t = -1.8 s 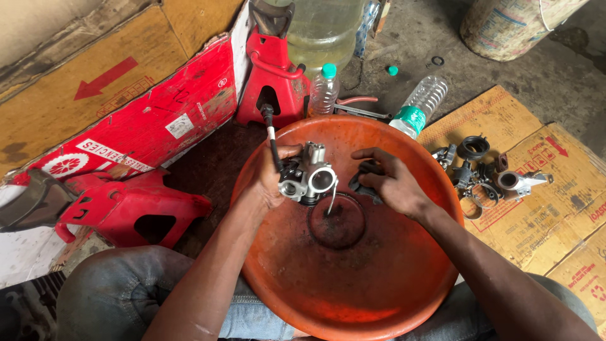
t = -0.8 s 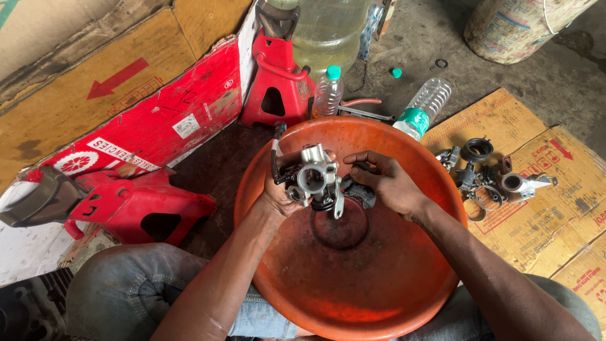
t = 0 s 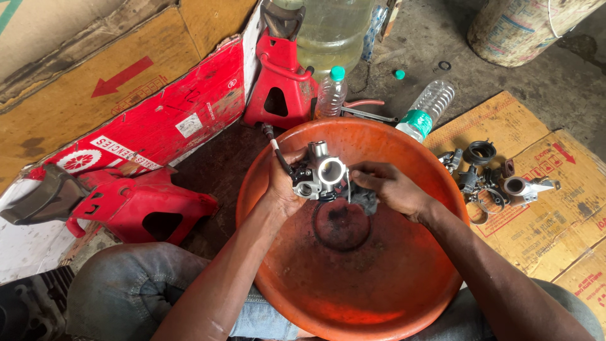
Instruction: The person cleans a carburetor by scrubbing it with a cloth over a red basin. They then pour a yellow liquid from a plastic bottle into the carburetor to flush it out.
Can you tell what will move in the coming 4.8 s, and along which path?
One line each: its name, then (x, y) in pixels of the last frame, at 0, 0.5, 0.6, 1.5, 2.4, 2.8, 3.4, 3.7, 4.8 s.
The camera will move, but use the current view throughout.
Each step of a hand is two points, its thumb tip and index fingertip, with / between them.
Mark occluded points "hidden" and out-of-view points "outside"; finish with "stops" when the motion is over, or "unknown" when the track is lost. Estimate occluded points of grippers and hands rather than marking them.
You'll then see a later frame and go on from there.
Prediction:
metal carburetor with black hose: (319, 174) (322, 184) (317, 180) (332, 180) (342, 160) (348, 158) (337, 158) (334, 164) (328, 168)
dark grey cloth: (365, 197) (357, 213) (353, 212) (368, 177) (376, 165) (381, 163) (363, 162) (359, 163) (349, 169)
left hand: (283, 141)/(321, 151) (296, 150)/(308, 158) (294, 151)/(304, 154) (317, 152)/(338, 167) (335, 169)/(344, 150) (345, 194)/(349, 142) (341, 187)/(335, 149) (339, 190)/(337, 158) (332, 183)/(341, 174)
right hand: (355, 174)/(344, 175) (340, 203)/(335, 196) (336, 200)/(333, 197) (348, 184)/(355, 164) (346, 175)/(358, 146) (350, 175)/(366, 141) (330, 194)/(369, 119) (341, 196)/(336, 144) (327, 194)/(347, 141)

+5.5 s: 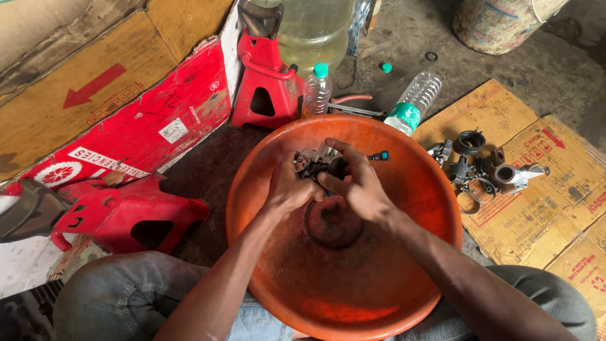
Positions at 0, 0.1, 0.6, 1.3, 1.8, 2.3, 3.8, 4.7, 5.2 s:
metal carburetor with black hose: (314, 163) (312, 163) (294, 156) (300, 153) (306, 155) (319, 156) (317, 164) stops
dark grey cloth: (328, 170) (327, 170) (357, 192) (363, 175) (354, 165) (357, 167) (346, 181) (343, 177) (346, 181)
left hand: (315, 195)/(305, 170) (316, 194)/(312, 166) (289, 185)/(299, 141) (297, 172)/(308, 151) (306, 167)/(312, 156) (326, 172)/(329, 163) (318, 170)/(326, 164) stops
right hand: (320, 181)/(327, 142) (332, 186)/(325, 145) (361, 204)/(350, 188) (356, 186)/(352, 163) (351, 172)/(351, 154) (346, 167)/(350, 157) (339, 163)/(342, 153) (342, 175)/(342, 154) (341, 171)/(339, 164)

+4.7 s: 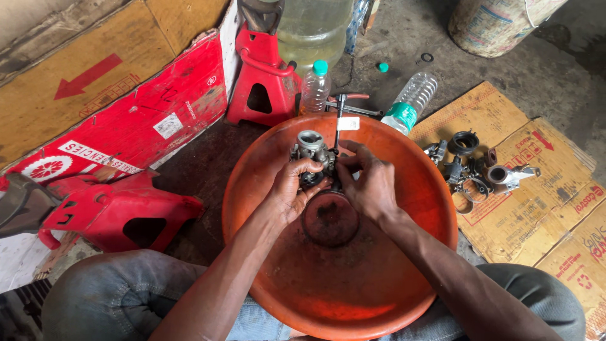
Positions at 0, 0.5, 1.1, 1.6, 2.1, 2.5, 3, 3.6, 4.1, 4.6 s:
metal carburetor with black hose: (313, 157) (313, 159) (316, 160) (303, 158) (314, 149) (314, 146) (318, 145) (322, 161) (326, 176) (321, 173)
dark grey cloth: (343, 172) (346, 177) (349, 179) (333, 188) (327, 183) (325, 179) (334, 189) (335, 192) (356, 186) (343, 193)
left hand: (317, 166)/(320, 156) (318, 164)/(322, 158) (320, 167)/(322, 157) (301, 161)/(306, 153) (315, 152)/(322, 151) (319, 155)/(322, 152) (323, 156)/(327, 150) (326, 160)/(317, 168) (318, 150)/(337, 175) (316, 147)/(321, 157)
right hand: (342, 170)/(343, 149) (342, 167)/(340, 160) (345, 165)/(344, 157) (340, 183)/(331, 174) (338, 180)/(334, 168) (329, 175)/(333, 164) (336, 173)/(340, 171) (336, 182)/(329, 169) (355, 193)/(340, 183) (335, 186)/(331, 178)

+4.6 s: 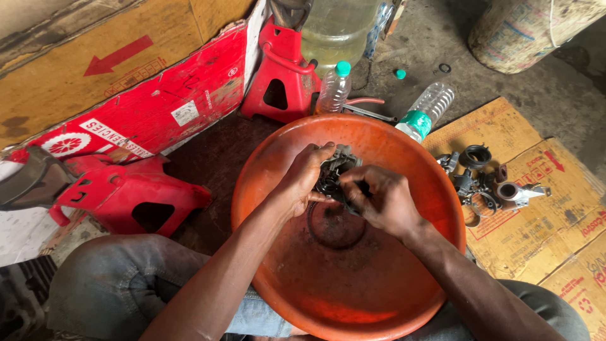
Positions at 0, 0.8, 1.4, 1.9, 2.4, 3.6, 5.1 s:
metal carburetor with black hose: (334, 172) (344, 169) (345, 169) (344, 172) (341, 179) (337, 173) (322, 177)
dark grey cloth: (356, 194) (359, 191) (359, 190) (361, 173) (366, 185) (362, 181) (382, 207)
green-capped plastic bottle of yellow liquid: (335, 90) (335, 90) (335, 90) (335, 90) (335, 90) (335, 90) (349, 86)
left hand: (332, 145)/(335, 156) (348, 155)/(340, 166) (346, 151)/(342, 159) (347, 152)/(342, 165) (340, 152)/(341, 163) (345, 150)/(341, 160) (325, 207)/(325, 144)
right hand: (349, 186)/(345, 177) (363, 167)/(371, 166) (364, 166)/(372, 165) (362, 174)/(363, 166) (367, 174)/(366, 164) (362, 169)/(367, 159) (366, 60)/(345, 74)

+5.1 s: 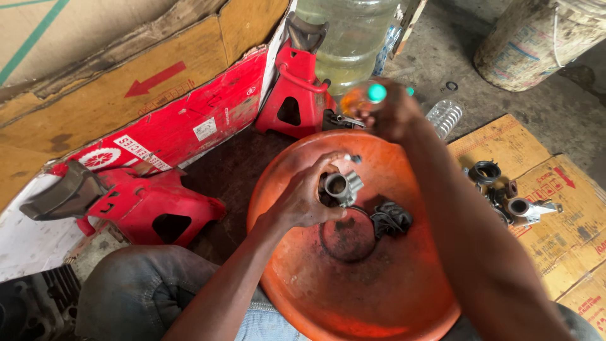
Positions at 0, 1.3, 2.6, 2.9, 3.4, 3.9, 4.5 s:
metal carburetor with black hose: (339, 188) (361, 216) (364, 227) (363, 225) (360, 222) stops
green-capped plastic bottle of yellow liquid: (364, 101) (518, 132) (546, 125) (546, 126) (543, 117) (533, 124) (524, 135)
left hand: (342, 216)/(342, 156) (406, 179)/(404, 181) (410, 195)/(407, 181) (406, 189)/(405, 176) (381, 163)/(392, 168) (383, 182)/(390, 172) (384, 202)/(383, 166)
right hand: (379, 78)/(359, 90) (499, 126)/(507, 111) (515, 117)/(550, 92) (518, 116)/(546, 93) (518, 111)/(544, 88) (512, 120)/(531, 95) (493, 131)/(514, 106)

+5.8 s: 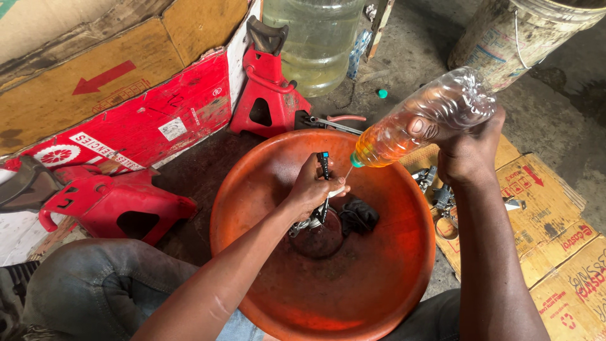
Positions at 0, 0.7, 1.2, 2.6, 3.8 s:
metal carburetor with black hose: (309, 221) (306, 221) (306, 219) (321, 202) (325, 200)
green-capped plastic bottle of yellow liquid: (422, 119) (406, 123) (409, 131) (391, 131) (436, 127)
left hand: (341, 181)/(330, 166) (339, 188)/(335, 167) (328, 199)/(329, 163) (299, 167)/(301, 165) (326, 171)/(322, 170)
right hand: (415, 121)/(438, 97) (400, 123)/(425, 96) (409, 125)/(437, 94) (381, 134)/(401, 110) (459, 134)/(468, 105)

